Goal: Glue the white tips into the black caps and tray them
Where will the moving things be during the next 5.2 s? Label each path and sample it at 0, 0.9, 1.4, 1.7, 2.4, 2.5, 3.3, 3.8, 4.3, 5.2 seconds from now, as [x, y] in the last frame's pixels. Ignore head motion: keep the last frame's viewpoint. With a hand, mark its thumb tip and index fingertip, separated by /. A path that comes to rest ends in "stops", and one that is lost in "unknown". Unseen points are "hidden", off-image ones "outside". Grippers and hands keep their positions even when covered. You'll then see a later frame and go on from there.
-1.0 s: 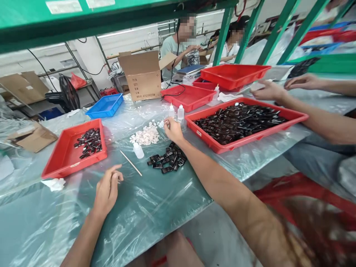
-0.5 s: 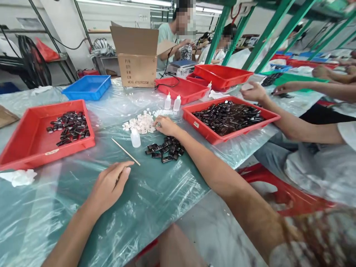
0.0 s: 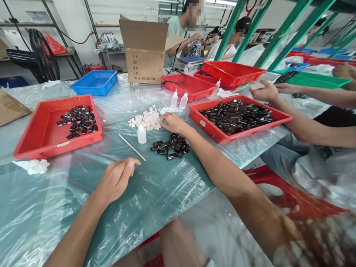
translucent glue bottle: [141, 134] [141, 134] [141, 134] [141, 134] [136, 145] [136, 145] [131, 149] [129, 153] [134, 139] [133, 145]
black cap: [163, 122] [137, 161] [135, 158] [125, 152] [112, 152] [112, 152] [113, 152] [114, 152] [116, 156] [111, 154]
left hand: [132, 162]/[140, 166] [136, 163]/[135, 150] [134, 162]/[135, 148] [127, 157]/[129, 153] [116, 154]/[117, 151] [116, 154]/[118, 151] [115, 154]/[118, 150] [114, 154]/[118, 150] [118, 155]/[118, 154] [114, 153]/[113, 151]
right hand: [163, 126]/[160, 126] [139, 161]/[141, 154] [148, 139]/[151, 141] [146, 143]/[147, 136] [137, 151]/[134, 144] [136, 151]/[133, 144] [134, 155]/[127, 148] [135, 156]/[125, 154] [133, 137]/[136, 138] [131, 149]/[131, 143]

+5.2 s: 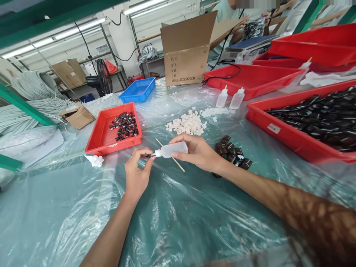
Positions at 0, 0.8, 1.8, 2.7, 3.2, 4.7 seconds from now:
translucent glue bottle: [173, 150] [171, 156] [185, 124] [176, 138] stops
black cap: [149, 156] [149, 156] [154, 154] [158, 155] [159, 156] [160, 163]
left hand: [152, 155]/[152, 153] [151, 156]/[154, 155] [154, 155]/[153, 155] [160, 157]/[159, 155] [161, 158]/[159, 156] [168, 163]/[164, 163]
right hand: [171, 153]/[170, 146] [172, 160]/[167, 155] [182, 128]/[180, 120] [172, 146]/[173, 135] [199, 131]/[195, 129] [169, 163]/[169, 166]

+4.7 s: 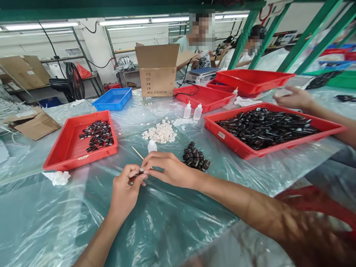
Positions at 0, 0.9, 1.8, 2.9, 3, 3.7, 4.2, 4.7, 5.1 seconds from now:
black cap: [137, 174] [135, 179] [143, 179] [135, 176] [135, 175] [135, 177] [134, 181] [121, 178] [112, 179]
left hand: [145, 173]/[141, 174] [143, 173]/[140, 176] [148, 175]/[150, 173] [140, 172]/[137, 164] [139, 172]/[136, 164] [138, 174]/[136, 166] [138, 179]/[137, 171] [132, 172]/[123, 164] [124, 176]/[113, 170]
right hand: [145, 173]/[146, 177] [179, 125]/[180, 124] [177, 124]/[180, 121] [142, 170]/[139, 174] [141, 171]/[139, 172] [140, 175]/[138, 176] [139, 183]/[137, 183] [180, 117]/[179, 115] [185, 118]/[184, 120]

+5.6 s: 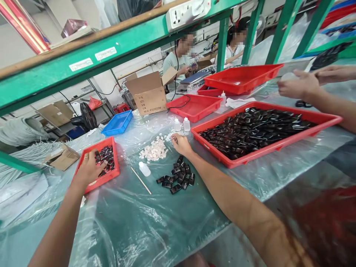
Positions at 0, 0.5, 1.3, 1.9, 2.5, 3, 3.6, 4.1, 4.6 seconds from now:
translucent glue bottle: [144, 169] [144, 169] [144, 169] [143, 176] [141, 181] [138, 181] [137, 185] [136, 187] [136, 188]
black cap: hidden hidden [135, 200] [128, 188] stops
left hand: [106, 160]/[99, 153] [113, 186]/[112, 204] unknown
right hand: [171, 139]/[170, 139] [170, 151]/[171, 147] [136, 201]/[138, 199] [143, 182]/[143, 177] [141, 185]/[133, 181] [141, 185]/[135, 180] [140, 188]/[131, 188] [140, 189]/[130, 191] [141, 192]/[128, 195]

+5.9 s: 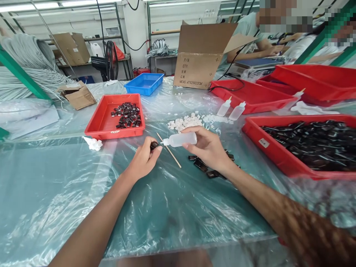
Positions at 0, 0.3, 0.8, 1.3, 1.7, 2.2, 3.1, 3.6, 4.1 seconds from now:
translucent glue bottle: [181, 139] [180, 141] [176, 148] [178, 147] [177, 148] [181, 140] stops
black cap: [155, 145] [156, 145] [155, 145] [156, 146] [155, 145] [157, 147] [163, 150] [167, 151] [168, 155]
small white tip: hidden hidden hidden hidden hidden hidden hidden [193, 127] [173, 152]
left hand: [159, 147]/[157, 148] [158, 147]/[159, 146] [156, 147]/[159, 146] [156, 148]/[160, 148] [157, 148]/[160, 148] [156, 148]/[161, 147] [164, 151]/[168, 150] [168, 154]/[172, 153] [171, 155]/[172, 157]
right hand: [182, 142]/[181, 135] [181, 146]/[178, 138] [180, 153]/[172, 147] [182, 152]/[173, 137] [183, 154]/[169, 147] [182, 144]/[181, 134] [194, 136]/[188, 135] [191, 131]/[190, 131] [175, 154]/[173, 154]

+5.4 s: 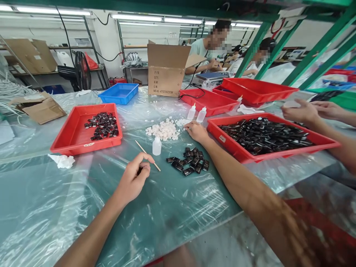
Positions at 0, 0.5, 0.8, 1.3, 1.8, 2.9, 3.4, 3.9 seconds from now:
black cap: [140, 170] [140, 162] [144, 161] [142, 162] [143, 162] [145, 164] stops
small translucent white tip: hidden [179, 122] [147, 160] [146, 159] [148, 160] hidden hidden hidden
left hand: [150, 167]/[153, 165] [146, 162]/[146, 165] [148, 160]/[149, 162] [148, 161]/[145, 158] [150, 162]/[147, 161] [149, 165]/[147, 165] stops
right hand: [183, 129]/[184, 126] [178, 124]/[179, 124] [147, 164]/[150, 162] [149, 160]/[151, 161] [148, 159]/[149, 165] [147, 164]/[151, 169] [148, 162]/[153, 170] [147, 161]/[151, 165]

